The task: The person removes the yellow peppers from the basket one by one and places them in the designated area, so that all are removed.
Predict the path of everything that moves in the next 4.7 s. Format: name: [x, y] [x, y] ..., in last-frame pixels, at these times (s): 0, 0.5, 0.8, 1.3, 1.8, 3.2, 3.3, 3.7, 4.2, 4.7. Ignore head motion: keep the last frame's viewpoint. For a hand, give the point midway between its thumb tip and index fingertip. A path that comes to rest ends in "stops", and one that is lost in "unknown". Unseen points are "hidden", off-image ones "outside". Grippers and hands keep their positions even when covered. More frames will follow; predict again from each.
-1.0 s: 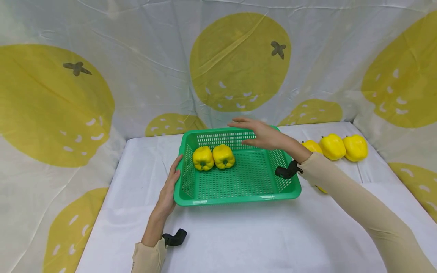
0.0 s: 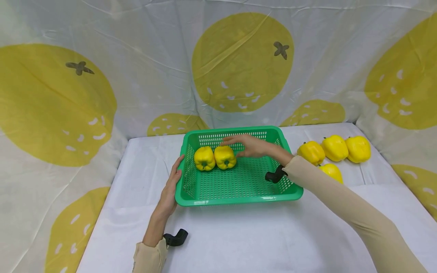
right hand: [224, 152] [225, 157] [225, 157] [223, 158] [223, 158] [222, 159] stops

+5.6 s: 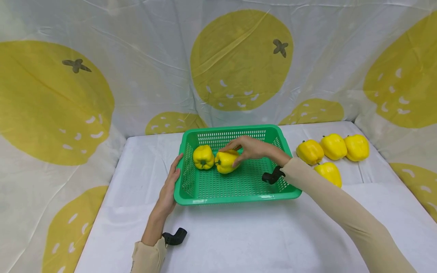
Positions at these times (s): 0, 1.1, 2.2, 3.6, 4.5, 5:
yellow bell pepper: [227, 161] [254, 143] [310, 142] [361, 164] [357, 173] [357, 173]
right hand: [222, 160] [249, 140] [304, 136] [358, 158] [357, 165] [357, 165]

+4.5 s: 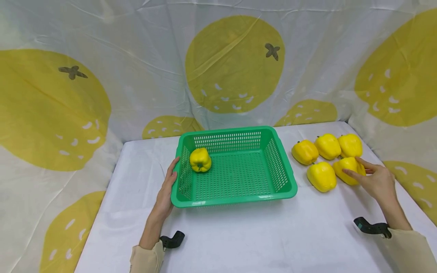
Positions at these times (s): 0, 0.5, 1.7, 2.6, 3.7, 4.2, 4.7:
right hand: [350, 163] [350, 163] [352, 159] [303, 128] [234, 126] [218, 132] [209, 141]

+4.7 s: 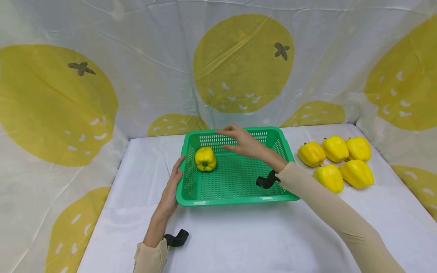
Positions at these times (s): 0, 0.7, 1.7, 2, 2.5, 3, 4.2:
yellow bell pepper: [206, 159] [206, 159] [205, 159] [205, 160] [206, 161] [206, 162] [235, 163]
right hand: [214, 140] [208, 151] [202, 159] [202, 159] [203, 161] [202, 162] [229, 160]

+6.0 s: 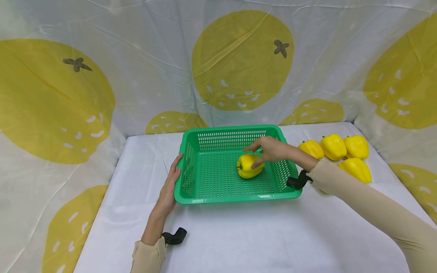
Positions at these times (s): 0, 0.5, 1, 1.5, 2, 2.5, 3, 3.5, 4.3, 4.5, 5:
yellow bell pepper: [250, 166] [249, 166] [249, 166] [248, 165] [254, 151] [276, 143] [326, 145] [354, 148] [385, 157] [386, 160] [387, 167]
right hand: [244, 160] [243, 162] [243, 164] [240, 163] [247, 148] [274, 136] [322, 138] [350, 140] [389, 148] [391, 151] [393, 158]

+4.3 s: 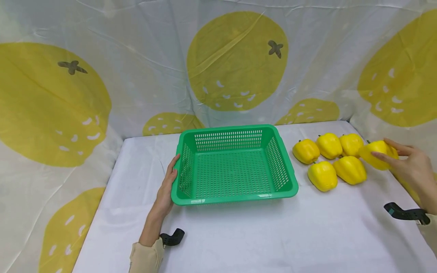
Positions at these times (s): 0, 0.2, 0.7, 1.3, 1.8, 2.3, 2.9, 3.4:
yellow bell pepper: [378, 155] [380, 158] [381, 165] [378, 172] stops
right hand: [383, 146] [384, 148] [386, 155] [383, 160] [382, 162] [382, 162] [385, 163] [390, 162]

